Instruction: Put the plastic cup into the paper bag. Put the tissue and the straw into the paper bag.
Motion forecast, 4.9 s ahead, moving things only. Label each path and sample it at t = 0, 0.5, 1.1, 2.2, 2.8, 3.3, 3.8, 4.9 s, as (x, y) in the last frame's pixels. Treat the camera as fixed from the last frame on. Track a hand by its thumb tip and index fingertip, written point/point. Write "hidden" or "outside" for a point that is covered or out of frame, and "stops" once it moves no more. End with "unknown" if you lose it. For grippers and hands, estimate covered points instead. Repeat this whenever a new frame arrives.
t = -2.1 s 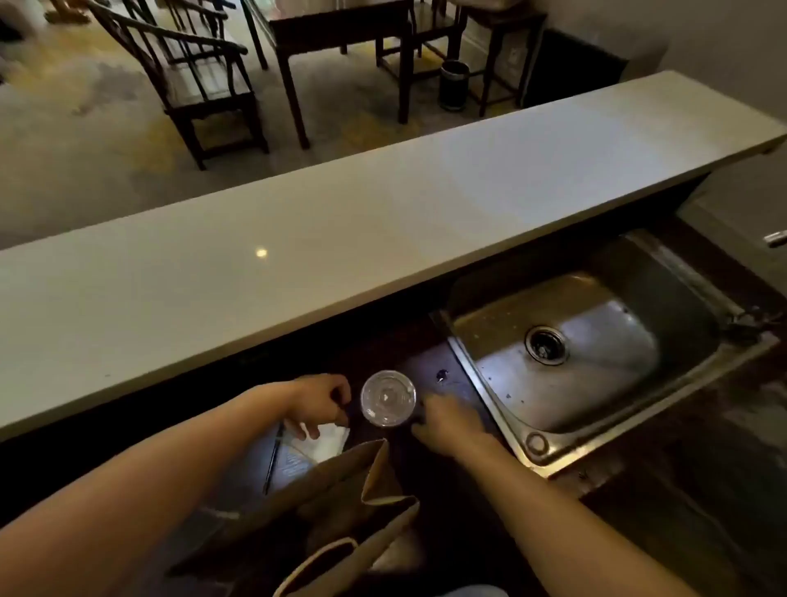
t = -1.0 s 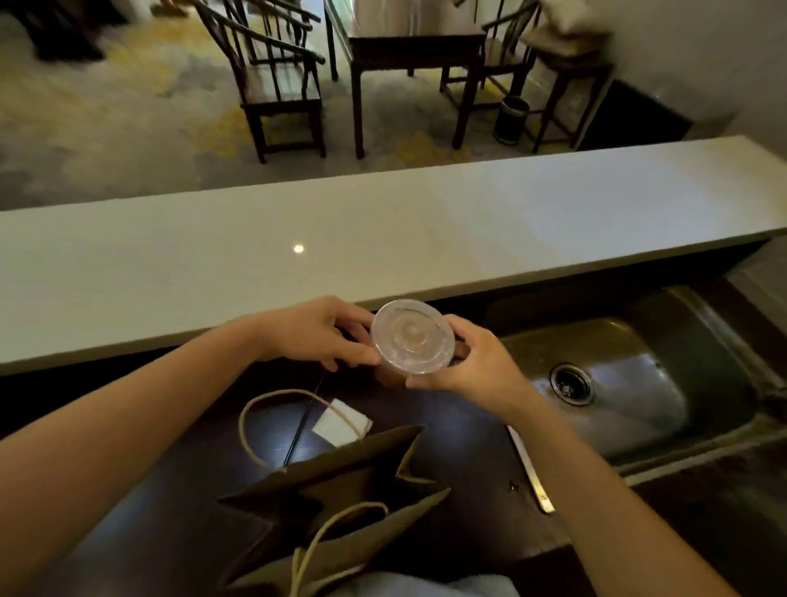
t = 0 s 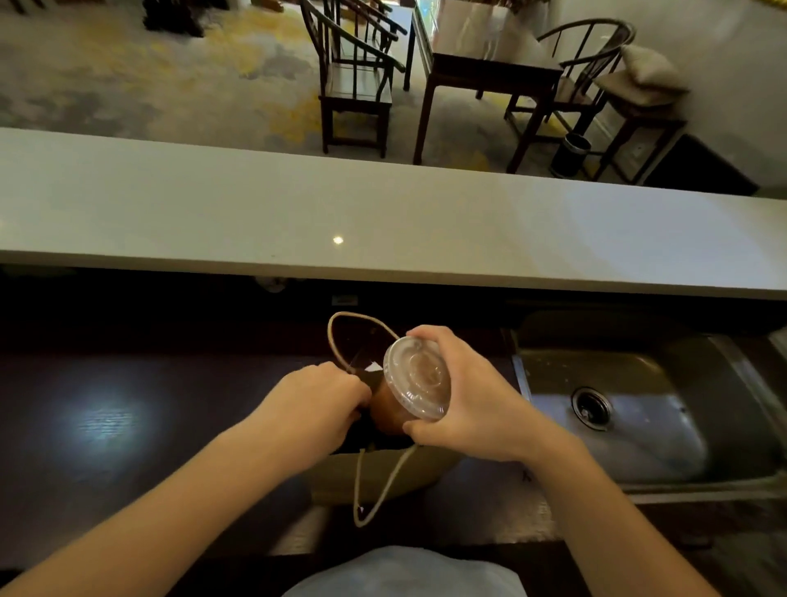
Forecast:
clear lidded plastic cup: (409, 384) (411, 430) (391, 450) (408, 445) stops
brown paper bag: (375, 449) (386, 428) (397, 433) stops
white folded tissue: (373, 367) (373, 367) (373, 367) (373, 367) (371, 384) (391, 366) (454, 297) (453, 415)
black wrapped straw: (355, 362) (355, 362) (355, 362) (355, 362) (355, 356) (361, 347) (368, 289) (391, 407)
left hand: (361, 404)/(366, 406) (368, 492)/(343, 423) (372, 500)/(339, 435) (346, 327)/(348, 338) (342, 376)/(338, 367) (340, 372)/(332, 369) (326, 317)/(323, 306) (327, 415)/(331, 421)
right hand: (404, 426)/(407, 330) (426, 477)/(402, 393) (410, 455)/(388, 408) (405, 343)/(397, 345) (374, 383)/(377, 362) (391, 371)/(390, 366) (452, 303)/(439, 280) (456, 408)/(455, 402)

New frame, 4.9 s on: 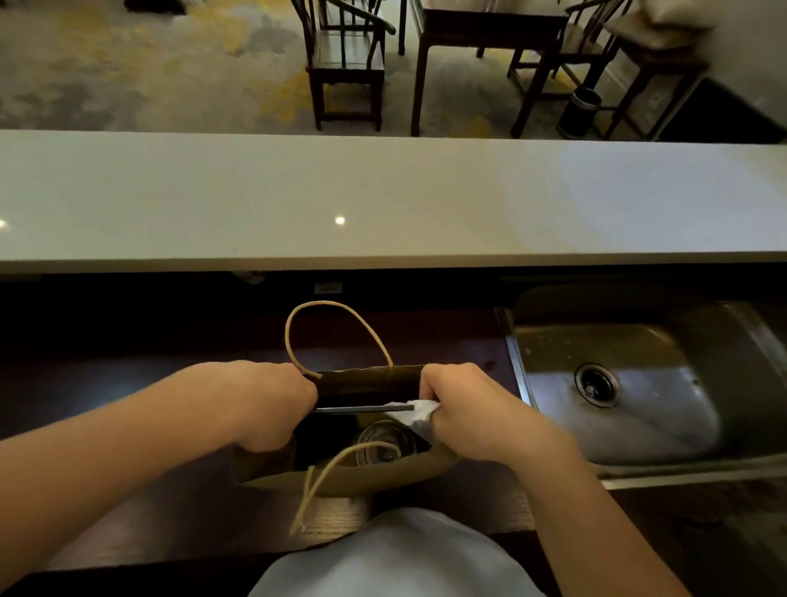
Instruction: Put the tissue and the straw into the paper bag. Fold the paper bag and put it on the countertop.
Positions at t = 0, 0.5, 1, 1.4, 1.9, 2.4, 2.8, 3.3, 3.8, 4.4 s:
clear lidded plastic cup: (385, 446) (385, 446) (385, 446) (385, 446) (385, 446) (385, 446) (370, 436) (389, 439) (389, 439) hidden
brown paper bag: (354, 437) (354, 437) (354, 437) (380, 407) (377, 411) (374, 411) (375, 407) (377, 404) (381, 406) (358, 429)
white folded tissue: (417, 417) (402, 447) (398, 454) (410, 433) (317, 413) (326, 423) (339, 425) (339, 425) (339, 425) hidden
right hand: (426, 407)/(424, 401) (426, 437)/(412, 436) (428, 448)/(418, 452) (428, 423)/(417, 422) (333, 419)/(331, 416) (340, 418)/(335, 416) (375, 450)/(386, 444) (469, 404)/(464, 397) (462, 486)/(443, 442) (434, 432)/(444, 382)

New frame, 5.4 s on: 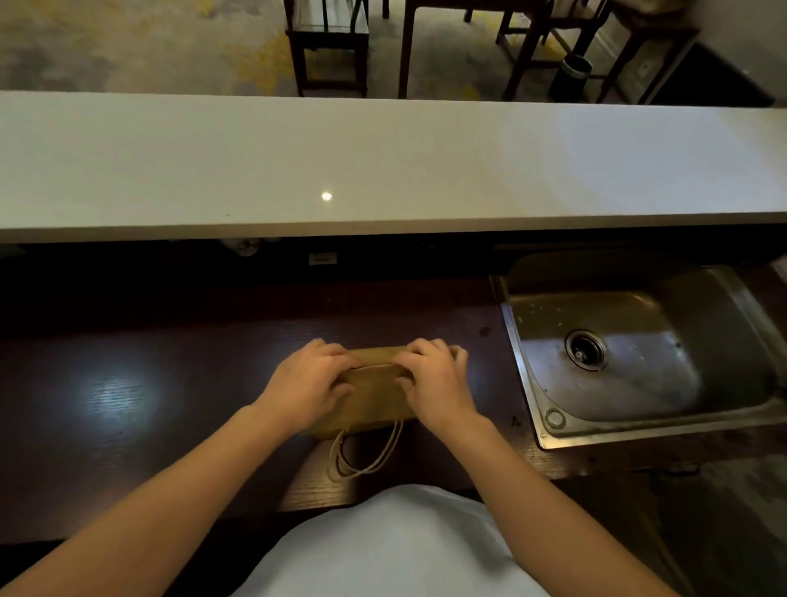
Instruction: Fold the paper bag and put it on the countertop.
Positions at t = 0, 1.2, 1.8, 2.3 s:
brown paper bag: (371, 388) (368, 373) (373, 167) (379, 137)
left hand: (353, 383)/(363, 356) (304, 363)/(315, 358) (265, 118)/(280, 119) (301, 85)/(318, 90)
right hand: (401, 380)/(391, 361) (418, 357)/(418, 329) (476, 104)/(451, 102) (456, 91)/(448, 85)

